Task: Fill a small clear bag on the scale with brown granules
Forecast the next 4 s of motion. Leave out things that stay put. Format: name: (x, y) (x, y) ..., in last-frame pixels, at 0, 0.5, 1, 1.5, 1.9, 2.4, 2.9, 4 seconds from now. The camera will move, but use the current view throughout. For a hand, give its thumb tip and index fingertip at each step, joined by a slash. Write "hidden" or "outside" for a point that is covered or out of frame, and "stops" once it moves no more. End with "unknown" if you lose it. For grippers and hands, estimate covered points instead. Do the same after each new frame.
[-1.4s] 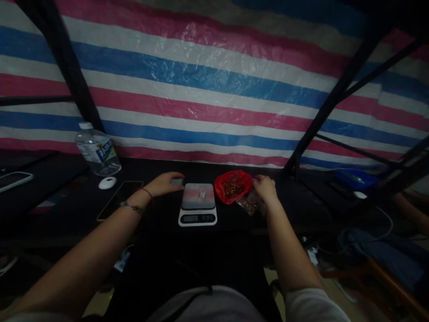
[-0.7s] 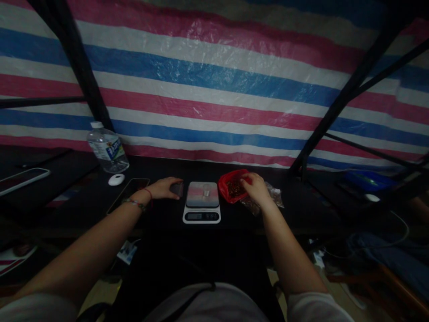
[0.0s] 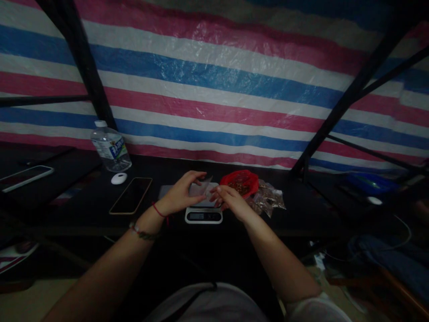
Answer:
small clear zip bag: (201, 189) (205, 199) (208, 194) (205, 196) (204, 197) (206, 203) stops
left hand: (206, 196)/(206, 175) (208, 206)/(210, 196) (199, 192)/(200, 191) (195, 186)/(193, 189) (193, 185)/(192, 187) (213, 209)/(211, 204) (215, 210)/(211, 204) (205, 207)/(202, 216)
right hand: (216, 189)/(211, 195) (215, 194)/(208, 188) (219, 192)/(217, 196) (216, 205)/(218, 207) (216, 203)/(218, 206) (211, 200)/(214, 205) (209, 203)/(212, 208) (214, 204)/(206, 203)

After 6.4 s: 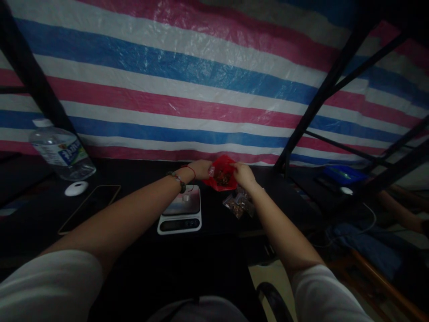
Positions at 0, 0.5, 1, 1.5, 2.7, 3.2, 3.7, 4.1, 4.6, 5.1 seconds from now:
small clear zip bag: hidden (206, 171) (148, 176) (148, 198) (156, 201) stops
red plastic bag of brown granules: (222, 174) (219, 181) (214, 186) stops
right hand: (235, 172)/(227, 166) (233, 184)/(228, 182) (219, 192)/(212, 187) (218, 194)/(210, 190) (217, 192)/(211, 191) (220, 188)/(214, 188) (220, 194)/(215, 192) (222, 190)/(217, 190) (202, 183)/(196, 183) (185, 192)/(181, 191)

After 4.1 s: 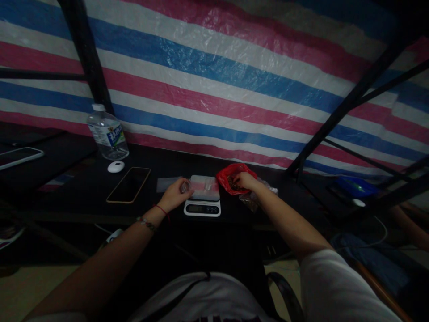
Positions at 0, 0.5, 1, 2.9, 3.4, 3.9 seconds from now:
right hand: (238, 185)/(233, 184) (224, 175)/(218, 175) (209, 181)/(205, 180) (232, 188)/(227, 184) (234, 187)/(230, 185) (238, 183)/(233, 180)

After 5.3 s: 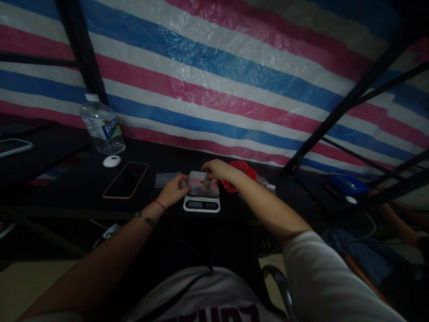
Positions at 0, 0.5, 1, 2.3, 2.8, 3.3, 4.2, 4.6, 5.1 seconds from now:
right hand: (208, 178)/(201, 171) (209, 170)/(202, 171) (200, 183)/(197, 181) unknown

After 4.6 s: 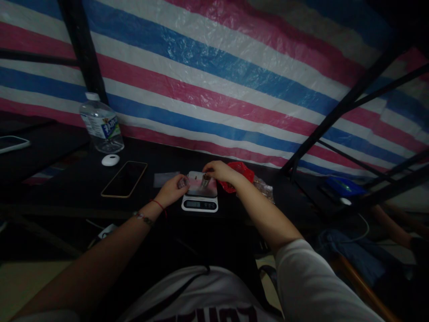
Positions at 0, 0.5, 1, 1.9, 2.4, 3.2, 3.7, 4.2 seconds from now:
right hand: (208, 174)/(203, 173) (199, 174)/(198, 173) (198, 167)/(195, 166) (231, 170)/(229, 172) (231, 185)/(227, 182) (229, 183)/(224, 182) (229, 182)/(223, 182) unknown

